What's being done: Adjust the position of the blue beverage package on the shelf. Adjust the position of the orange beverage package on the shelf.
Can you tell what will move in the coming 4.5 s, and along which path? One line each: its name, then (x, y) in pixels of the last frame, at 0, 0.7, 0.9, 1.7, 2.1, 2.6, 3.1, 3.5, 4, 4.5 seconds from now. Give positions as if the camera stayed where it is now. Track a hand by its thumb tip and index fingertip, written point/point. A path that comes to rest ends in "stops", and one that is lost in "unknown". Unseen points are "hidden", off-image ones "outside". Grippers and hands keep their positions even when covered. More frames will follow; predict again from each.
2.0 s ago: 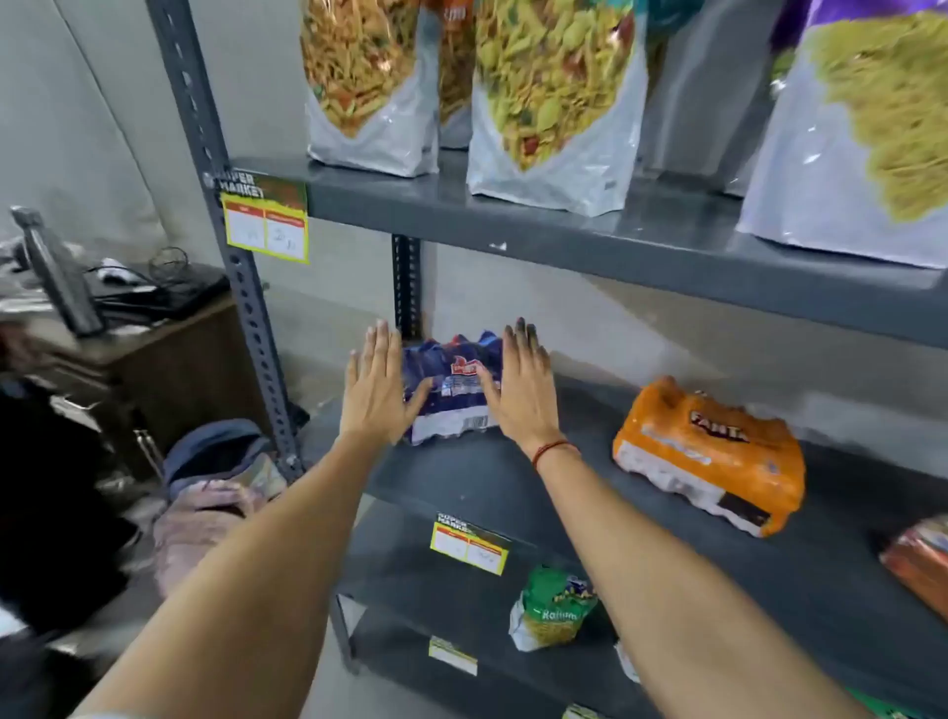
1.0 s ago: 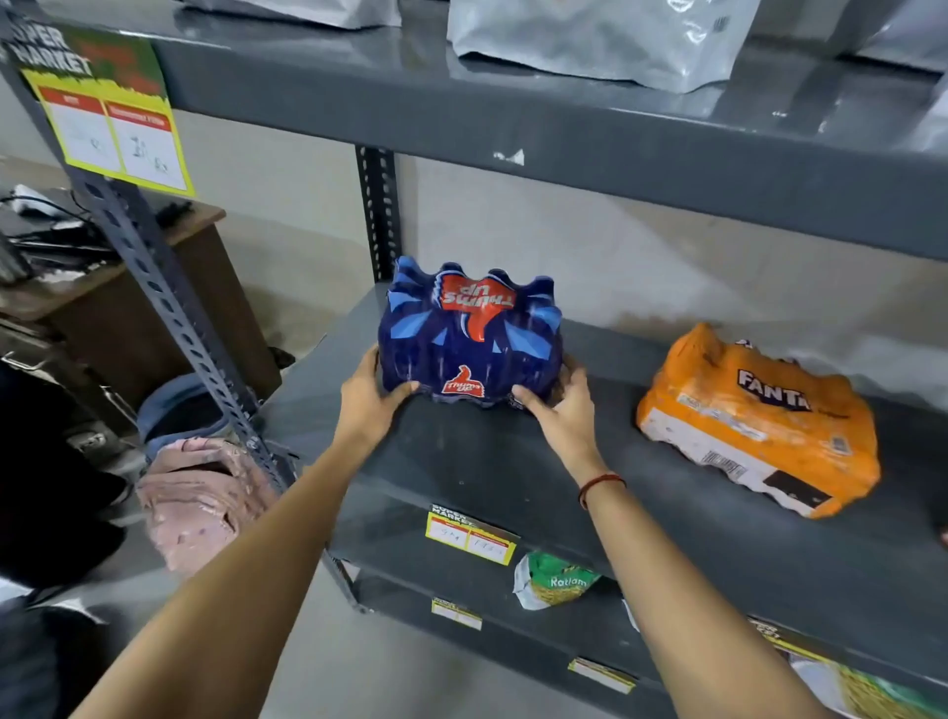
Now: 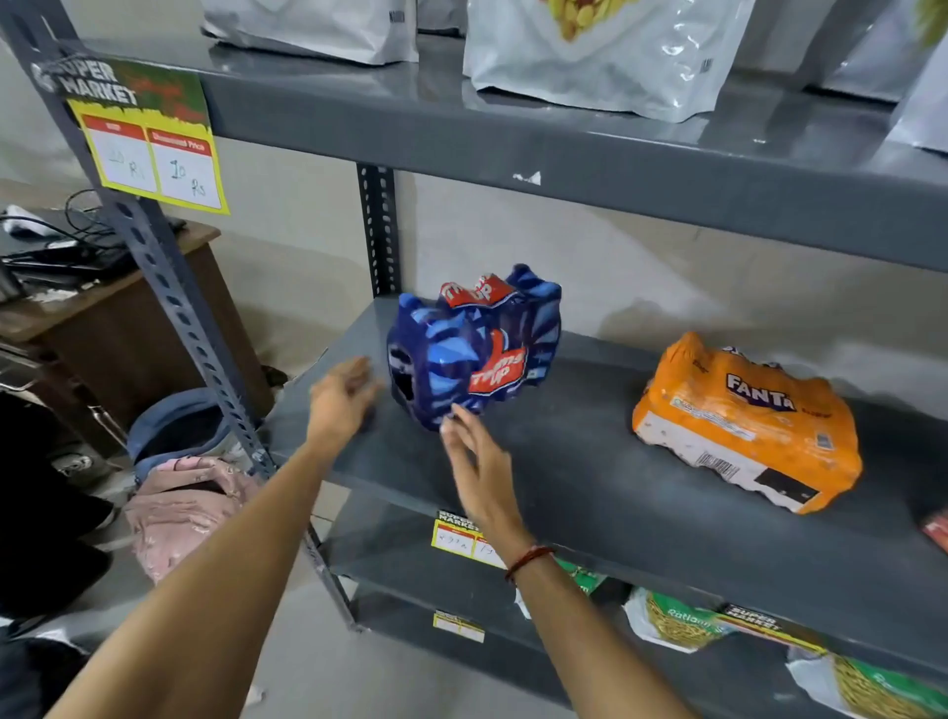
blue Thums Up bottle pack: (474, 347) (470, 344) (464, 350) (434, 407) stops
orange Fanta bottle pack: (748, 421) (748, 421) (748, 421) (748, 421) (748, 421) (748, 421) (746, 419) (754, 419) (741, 443) (769, 444)
left hand: (389, 384)/(374, 365) (422, 350)/(401, 338) (414, 355)/(395, 342) (375, 408)/(359, 386) (377, 416)/(352, 392) (680, 483)/(671, 469) (715, 378)/(659, 381) (704, 427)/(661, 394) (681, 462)/(629, 424) (848, 592)/(708, 443)
right hand: (446, 427)/(450, 407) (513, 355)/(539, 349) (504, 368)/(535, 367) (474, 438)/(524, 426) (473, 446)/(524, 429) (759, 436)/(773, 429) (835, 428)/(801, 442) (818, 487)/(838, 457) (802, 529)/(862, 460) (918, 489)/(876, 488)

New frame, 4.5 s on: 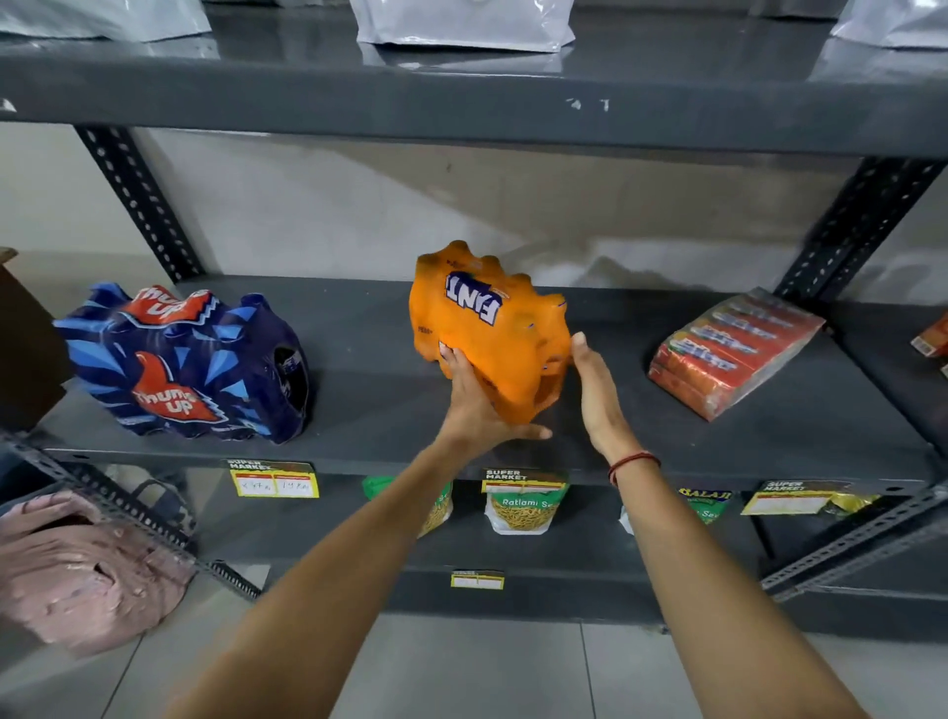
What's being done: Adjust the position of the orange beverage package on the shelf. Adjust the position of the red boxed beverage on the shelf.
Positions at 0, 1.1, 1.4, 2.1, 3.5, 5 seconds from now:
orange Fanta bottle pack: (490, 331) (480, 336) (484, 354) (487, 380) stops
red Maaza juice carton pack: (733, 351) (733, 351) (733, 351) (733, 351) (701, 356) (786, 372)
left hand: (552, 431)/(452, 343) (436, 362)/(403, 342) (431, 379)/(405, 354) (430, 411)/(406, 382) (723, 357)/(664, 356) (768, 348)/(769, 358)
right hand: (574, 336)/(553, 343) (526, 338)/(554, 333) (536, 371)/(559, 369) (544, 405)/(566, 401) (746, 314)/(787, 305) (858, 426)/(803, 420)

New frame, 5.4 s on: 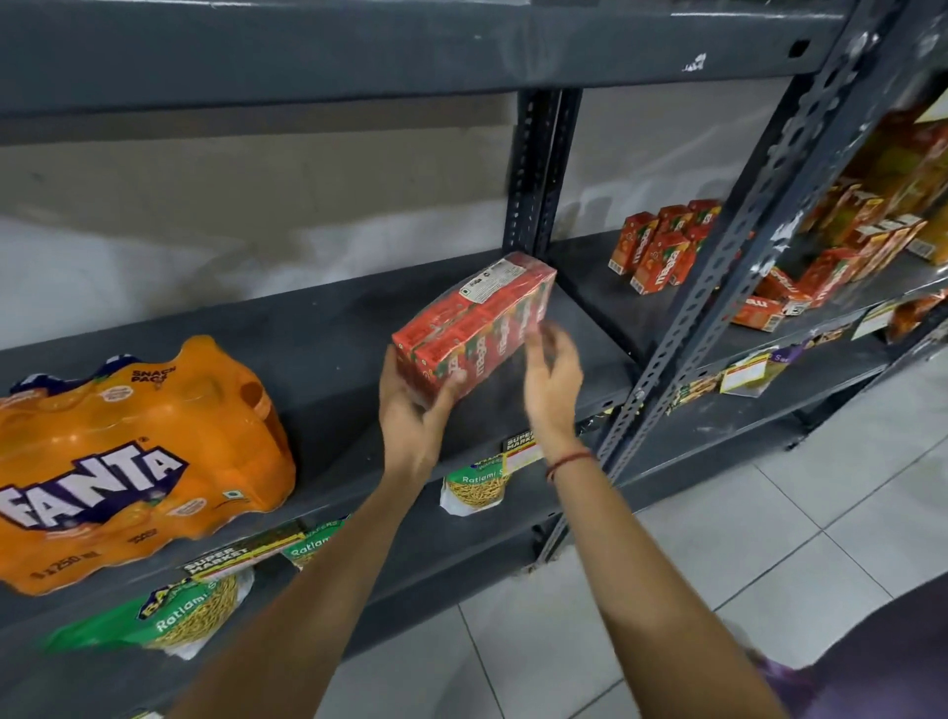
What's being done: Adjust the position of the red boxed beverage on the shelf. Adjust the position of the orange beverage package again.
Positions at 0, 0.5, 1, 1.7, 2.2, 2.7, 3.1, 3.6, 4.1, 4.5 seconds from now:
orange Fanta bottle pack: (126, 464) (126, 464) (126, 464) (126, 464) (126, 464) (126, 464) (126, 464) (132, 458) (188, 445) (144, 471)
red Maaza juice carton pack: (474, 326) (471, 326) (474, 356) (479, 379) (515, 370) stops
left hand: (462, 370)/(410, 340) (409, 355)/(394, 339) (412, 393)/(396, 378) (424, 440)/(403, 417) (449, 428)/(430, 404) (429, 445)/(409, 421) (106, 559)/(50, 563) (80, 553)/(34, 533) (131, 539)/(78, 516) (53, 562)/(7, 535)
right hand: (526, 331)/(536, 323) (525, 292)/(549, 295) (538, 333)/(549, 332) (555, 360)/(564, 351) (578, 343)/(586, 343) (580, 362)/(605, 354) (280, 465)/(325, 407) (224, 494)/(262, 444) (273, 480)/(306, 434) (205, 457)/(257, 408)

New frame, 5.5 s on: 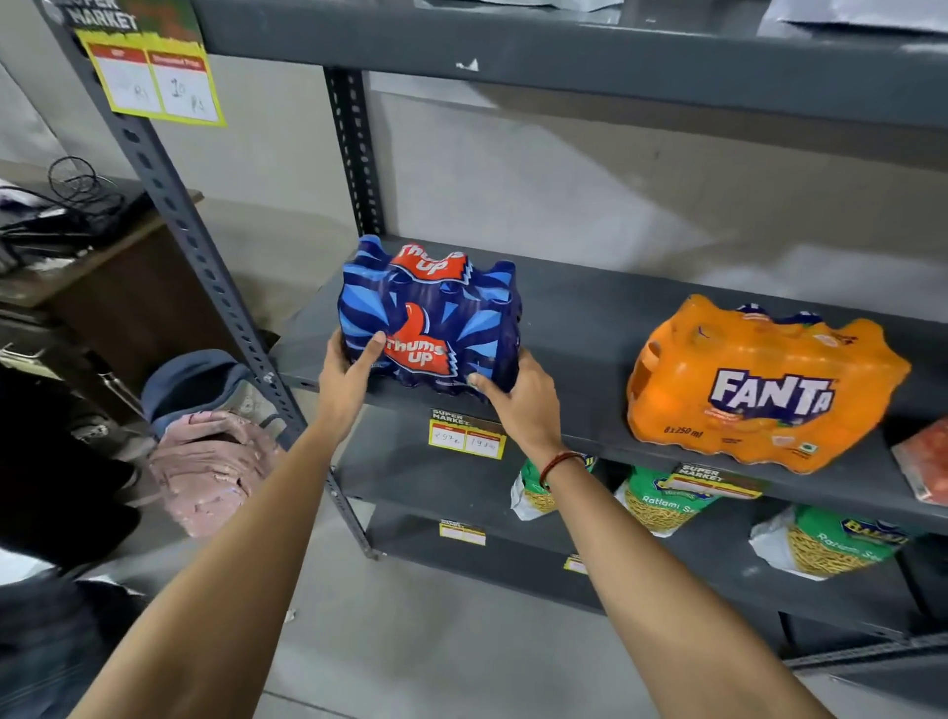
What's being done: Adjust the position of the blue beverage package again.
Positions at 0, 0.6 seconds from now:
blue Thums Up bottle pack: (430, 316) (470, 329)
left hand: (384, 334)/(358, 324) (411, 351)/(386, 336)
right hand: (468, 370)/(499, 352) (513, 386)/(541, 366)

